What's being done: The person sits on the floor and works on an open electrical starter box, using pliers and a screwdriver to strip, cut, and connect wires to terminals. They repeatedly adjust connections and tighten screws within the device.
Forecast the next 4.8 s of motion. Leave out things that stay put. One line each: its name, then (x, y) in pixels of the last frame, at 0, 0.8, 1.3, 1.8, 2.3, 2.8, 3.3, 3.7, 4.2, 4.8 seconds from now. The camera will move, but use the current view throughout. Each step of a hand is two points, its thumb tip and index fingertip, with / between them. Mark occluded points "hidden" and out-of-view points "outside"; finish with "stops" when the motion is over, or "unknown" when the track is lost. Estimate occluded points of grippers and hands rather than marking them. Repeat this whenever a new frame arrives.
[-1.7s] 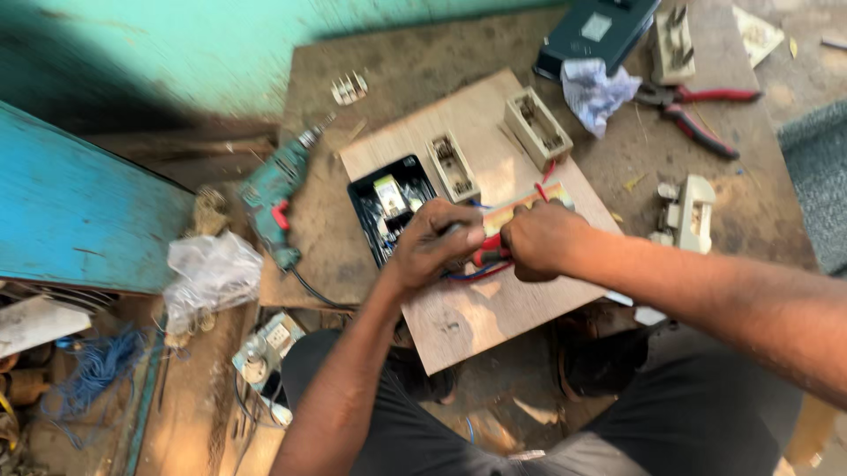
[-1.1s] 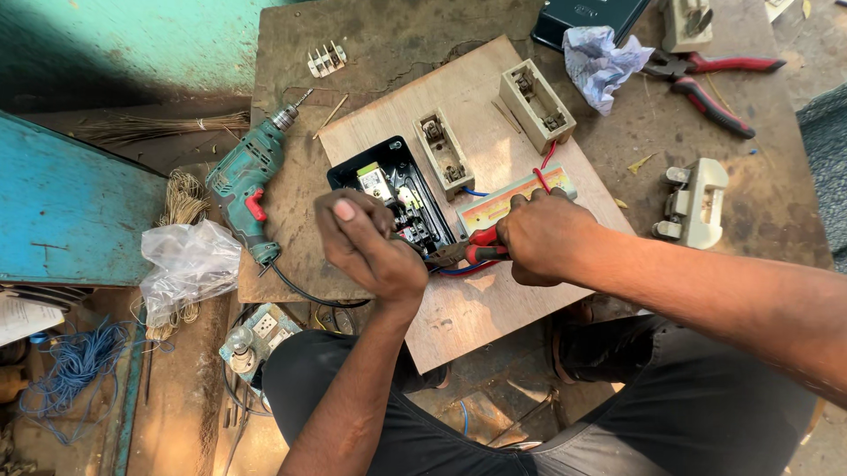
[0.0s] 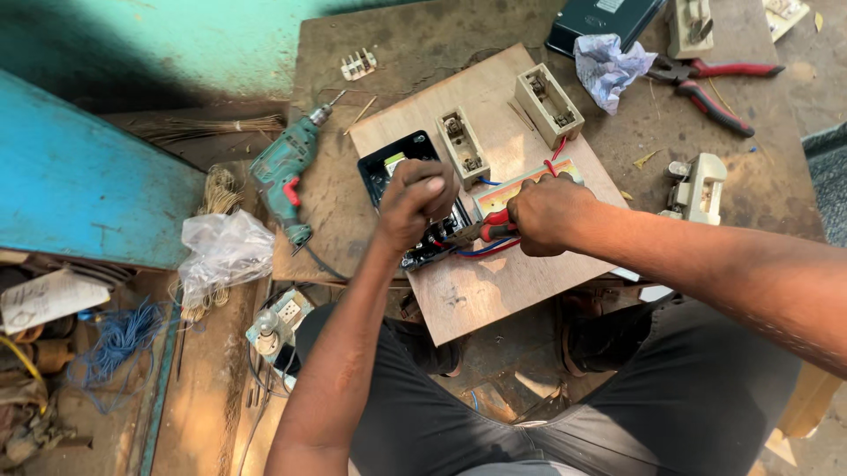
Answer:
red-handled combination pliers: (487, 229) (479, 217) (483, 221) (482, 223) (480, 227) (480, 232) (478, 230) (479, 224) (471, 239) (462, 235)
green-handled screwdriver: (426, 212) hidden hidden (406, 189) hidden hidden hidden hidden (370, 218) (381, 209)
left hand: (437, 180)/(421, 214) (417, 143)/(426, 145) (382, 154)/(404, 176) (414, 153)/(411, 187) (374, 159)/(400, 179) (433, 149)/(439, 167) (375, 157)/(400, 182) (410, 156)/(420, 163) (360, 197)/(378, 213) (368, 180)/(390, 190)
right hand: (533, 235)/(531, 224) (520, 231)/(523, 228) (532, 226)/(529, 223) (531, 229)/(532, 223) (533, 234)/(531, 229) (526, 233)/(525, 225) (530, 235)/(528, 226) (524, 228)/(519, 222) (521, 241)/(525, 223) (500, 243)/(507, 233)

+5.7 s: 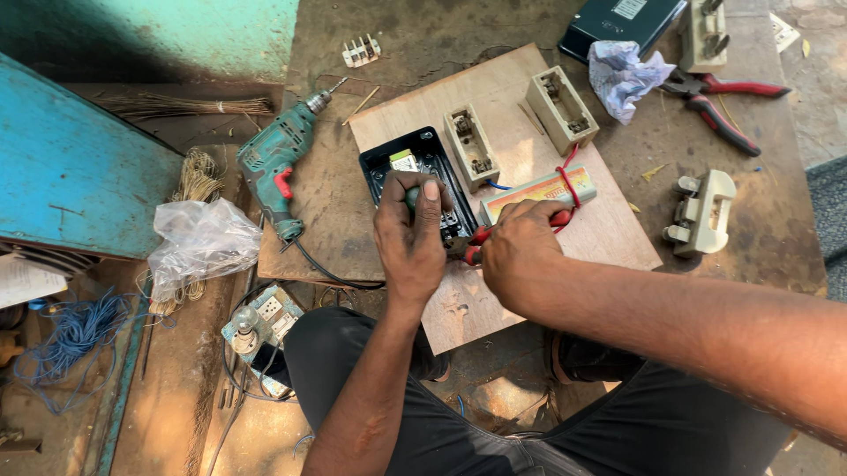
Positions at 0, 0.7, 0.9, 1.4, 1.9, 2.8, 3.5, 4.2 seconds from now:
red-handled combination pliers: (475, 247) (478, 261) (478, 256) (483, 262) (484, 254) (491, 302) (486, 288) (518, 286)
green-handled screwdriver: (414, 201) (420, 219) hidden hidden hidden (317, 196) (348, 172) (355, 181)
left hand: (432, 184)/(436, 193) (434, 167)/(425, 201) (392, 184)/(414, 183) (422, 171)/(416, 211) (375, 193)/(406, 209) (269, 216)/(276, 206) (340, 192)/(321, 188) (396, 436)/(391, 437)
right hand: (504, 261)/(522, 238) (512, 274)/(523, 263) (510, 276)/(522, 264) (519, 275)/(530, 261) (524, 270)/(535, 260) (530, 329)/(525, 298) (521, 298)/(518, 272) (466, 333)/(453, 316)

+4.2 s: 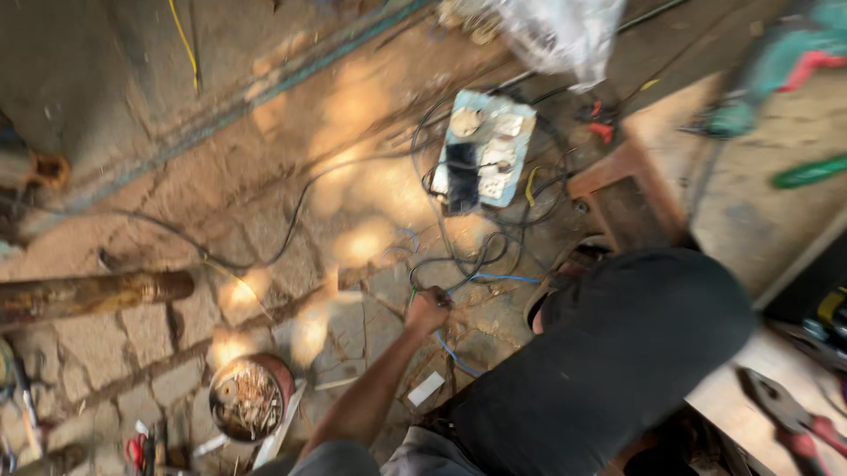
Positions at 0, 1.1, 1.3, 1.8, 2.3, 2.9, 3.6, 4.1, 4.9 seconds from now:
left hand: (450, 298)/(442, 291) (494, 248)/(487, 234) (538, 205)/(524, 180) outside (838, 417)/outside outside outside (804, 405)/outside outside
right hand: (649, 359)/(660, 336) outside outside outside outside outside outside/(831, 419) outside/(837, 409) outside

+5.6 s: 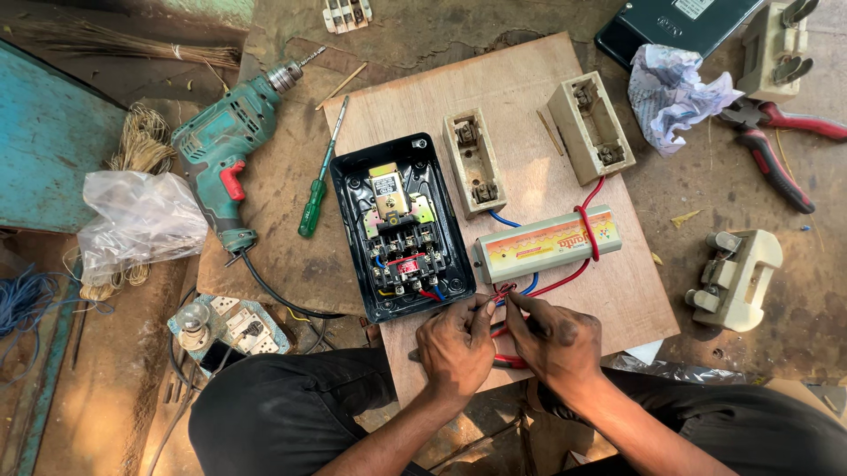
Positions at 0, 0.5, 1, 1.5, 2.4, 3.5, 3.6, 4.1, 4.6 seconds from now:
red-handled combination pliers: (500, 349) (500, 349) (500, 349) (503, 391) (481, 359) (612, 311) stops
thin red wire: (500, 295) (509, 299) (528, 296) (494, 303) (351, 364) (421, 377) (417, 385) (440, 390) (479, 389)
left hand: (490, 305)/(486, 306) (497, 311)/(496, 315) (477, 319)/(481, 321) (496, 430)/(493, 408) (176, 390)/(187, 358) (381, 363)/(392, 349) (396, 359)/(410, 346) (420, 331)/(424, 319) (454, 312)/(456, 318)
right hand: (511, 315)/(516, 299) (509, 312)/(522, 297) (574, 276)/(586, 267) (503, 371)/(488, 338) (493, 372)/(499, 342) (431, 396)/(434, 385) (427, 404)/(428, 392) (474, 398)/(465, 364) (481, 325)/(479, 299)

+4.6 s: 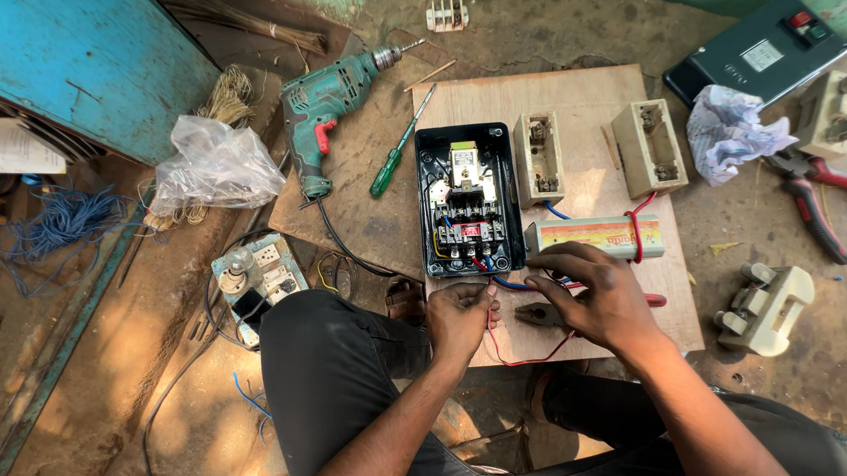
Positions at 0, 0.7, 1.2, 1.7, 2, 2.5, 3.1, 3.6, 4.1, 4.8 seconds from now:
thin red wire: (507, 362) (519, 347) (540, 360) (538, 362) (546, 346) (546, 329) (557, 348) (543, 343) (542, 333) (520, 325)
left hand: (493, 287)/(493, 295) (505, 296)/(510, 299) (514, 304)/(522, 303) (509, 308)/(521, 305) (515, 301)/(521, 298) (523, 302)/(525, 304) (519, 302)/(514, 299) (513, 295)/(507, 297) (511, 292)/(503, 293) (501, 268)/(484, 268)
right hand: (535, 283)/(535, 261) (515, 280)/(515, 256) (527, 284)/(521, 260) (530, 288)/(521, 261) (534, 284)/(526, 261) (525, 277)/(518, 262) (529, 272)/(521, 272) (504, 277)/(508, 270) (513, 273)/(516, 270) (544, 297)/(558, 288)

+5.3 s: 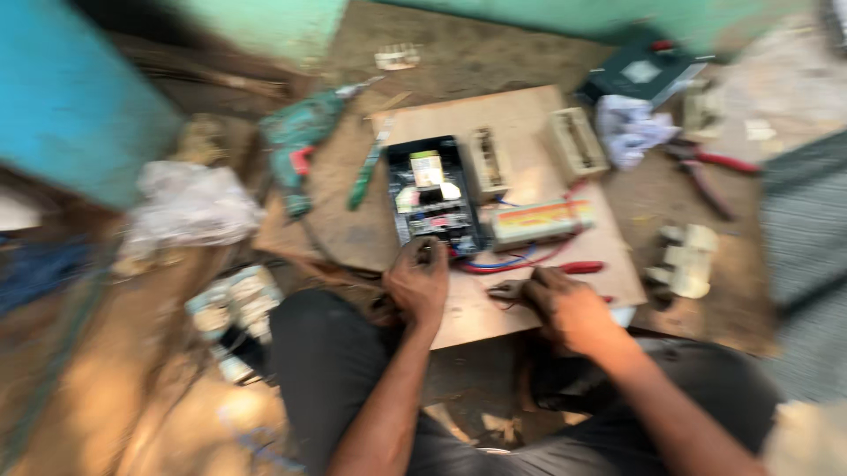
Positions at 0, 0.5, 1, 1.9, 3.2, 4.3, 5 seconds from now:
green-handled screwdriver: (368, 168) (368, 168) (368, 168) (368, 168) (368, 168) (368, 168) (335, 241)
plywood board with mounted starter box, fuse bases and capacitor: (498, 212) (498, 212) (498, 212) (498, 212) (499, 222) (470, 219) (502, 202)
thin red wire: (490, 294) (459, 256) (422, 231) (404, 201) (417, 274) stops
left hand: (436, 242)/(424, 242) (394, 243)/(397, 245) (348, 225)/(349, 226) (330, 174)/(327, 174) (393, 155)/(396, 153) (360, 236)/(359, 223) (348, 252)/(330, 246)
right hand: (536, 322)/(521, 285) (505, 297)/(503, 279) (501, 288)/(503, 279) (495, 270)/(494, 254) (508, 328)/(494, 360) (552, 320)/(556, 332) (545, 302)/(543, 301)

